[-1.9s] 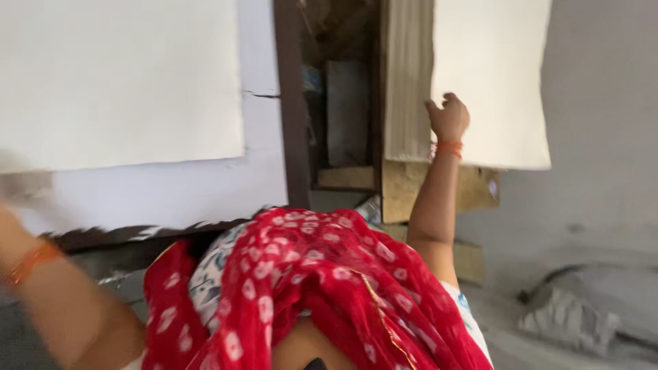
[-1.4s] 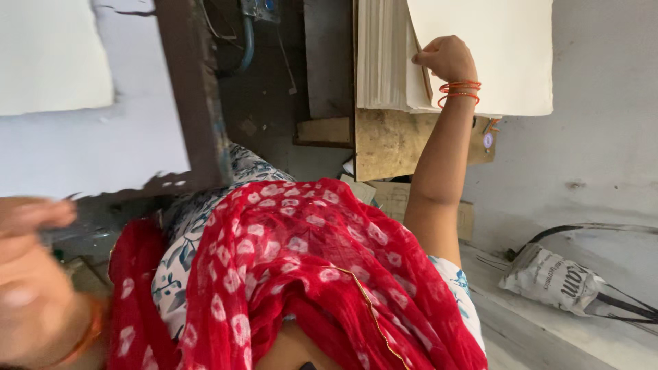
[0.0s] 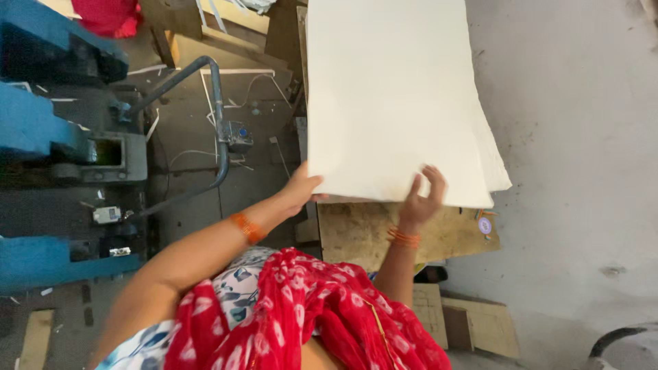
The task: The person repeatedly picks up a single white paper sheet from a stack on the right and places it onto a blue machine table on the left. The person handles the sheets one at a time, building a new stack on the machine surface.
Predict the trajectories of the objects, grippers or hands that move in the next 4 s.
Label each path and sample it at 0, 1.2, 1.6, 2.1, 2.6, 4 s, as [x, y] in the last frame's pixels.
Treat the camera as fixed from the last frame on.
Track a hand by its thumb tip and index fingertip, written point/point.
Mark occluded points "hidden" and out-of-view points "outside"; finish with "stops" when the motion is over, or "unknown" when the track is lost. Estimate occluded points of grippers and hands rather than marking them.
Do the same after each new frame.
white paper sheet: [393, 92] outside outside [24, 140] stops
white paper sheet: [496, 164] [496, 164] [496, 164] [423, 105] [413, 140] [365, 103]
left hand: [320, 174]/[323, 162] outside outside unknown
right hand: [418, 176]/[423, 172] [213, 123]/[210, 112] [213, 153]/[212, 139] [377, 150]/[398, 146] [367, 163]/[379, 156] [429, 175]/[436, 170]

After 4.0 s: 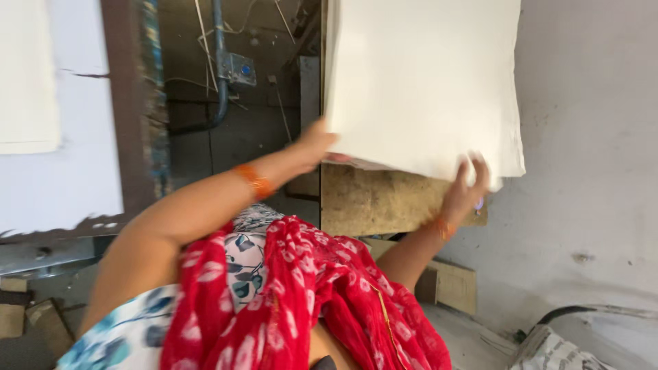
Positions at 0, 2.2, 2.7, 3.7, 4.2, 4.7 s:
white paper sheet: [422, 77] hidden hidden outside outside hidden
white paper sheet: [513, 149] [464, 108] [449, 81] outside outside outside
white paper sheet: hidden hidden hidden [456, 28] [456, 28] [466, 52]
right hand: [460, 163]/[467, 159] [403, 125]/[412, 120] [380, 109]/[391, 103] [372, 94]/[379, 70] [212, 74]/[209, 55] [403, 114]/[422, 114]

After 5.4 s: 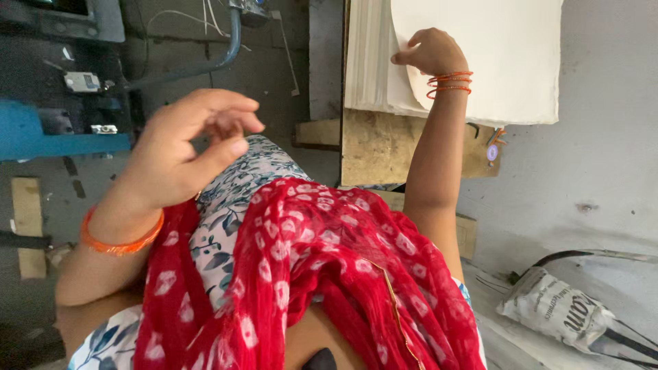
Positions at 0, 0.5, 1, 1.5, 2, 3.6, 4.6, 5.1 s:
white paper sheet: [481, 51] [458, 45] [467, 41] outside outside hidden hidden outside
white paper sheet: hidden hidden hidden [528, 24] [528, 24] outside [492, 14] outside
left hand: [242, 140]/[250, 105] [350, 103]/[356, 92] [386, 85]/[390, 80] [185, 13]/outside outside unknown
right hand: [397, 63]/[413, 50] [366, 64]/[389, 51] [363, 58]/[391, 46] [407, 145]/[412, 128] outside [405, 16]/[427, 12] [375, 25]/[394, 23] [374, 27]/[394, 26]

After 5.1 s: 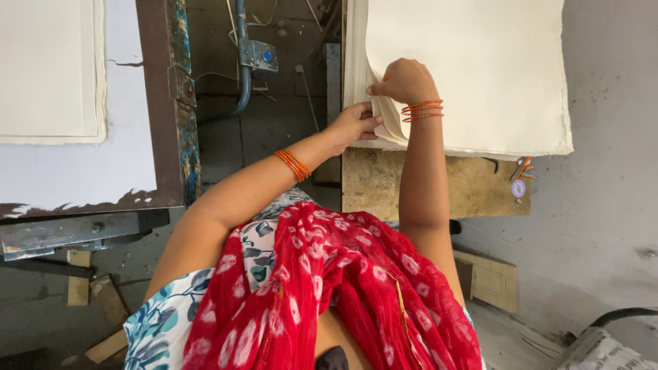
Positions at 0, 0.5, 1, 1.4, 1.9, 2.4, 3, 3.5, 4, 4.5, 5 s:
white paper sheet: [468, 62] [473, 67] [469, 18] [454, 14] [373, 52] [351, 54] outside outside outside outside outside
white paper sheet: hidden hidden hidden hidden [517, 54] [517, 54] [517, 54] [517, 54] [517, 54] [517, 54] [459, 3]
left hand: [381, 117]/[383, 112] [381, 122]/[374, 116] [367, 100]/[376, 100] [375, 109]/[375, 91] [273, 132]/[278, 115] [252, 85]/[268, 48] outside outside outside outside outside
right hand: [372, 93]/[392, 90] [372, 93]/[387, 88] [368, 89]/[383, 83] [396, 109]/[397, 102] [511, 175]/[520, 172] [457, 160]/[462, 146] [356, 29]/[362, 5] [228, 70]/[227, 44] [216, 80]/[218, 60] [393, 55]/[417, 45] [391, 86]/[410, 82]

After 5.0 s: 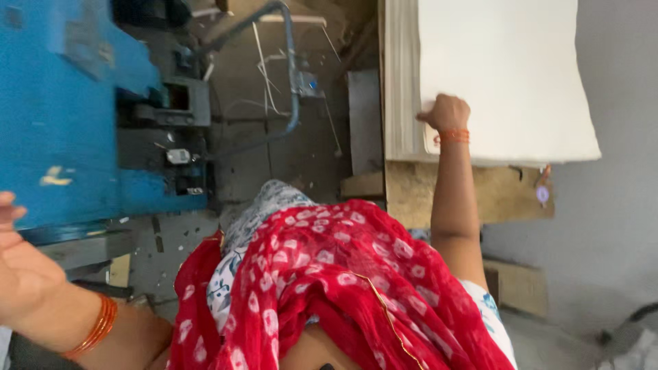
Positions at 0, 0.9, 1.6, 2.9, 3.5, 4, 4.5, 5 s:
white paper sheet: [504, 72] [520, 99] [421, 77] [118, 69] stops
white paper sheet: hidden hidden [557, 83] [557, 83] [521, 32] [514, 37] [503, 44] [485, 89]
left hand: [17, 214]/[30, 201] [416, 148]/[417, 137] [318, 149]/[322, 132] [39, 177]/outside [34, 178]/outside [393, 133]/[398, 123] [427, 145]/[429, 139] [411, 147]/[412, 127]
right hand: [420, 121]/[439, 117] [412, 117]/[425, 111] [484, 189]/[491, 189] [424, 58]/[428, 49] [434, 111]/[454, 112] [422, 112]/[433, 113] [410, 114]/[420, 117] [397, 114]/[408, 114]

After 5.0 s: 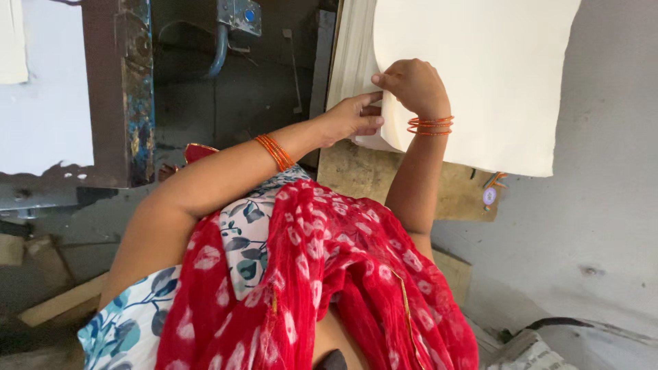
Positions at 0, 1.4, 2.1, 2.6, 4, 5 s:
white paper sheet: [473, 72] [468, 46] [473, 36] [459, 17] outside hidden
white paper sheet: hidden hidden hidden [550, 133] [550, 133] [498, 92]
left hand: [382, 120]/[386, 96] [383, 115]/[384, 101] [380, 110]/[364, 67] [326, 115]/[344, 101] outside [27, 98]/[19, 28]
right hand: [376, 78]/[386, 81] [380, 78]/[388, 78] [387, 74]/[393, 73] [495, 152]/[511, 154] [279, 17]/outside [393, 78]/[421, 91]

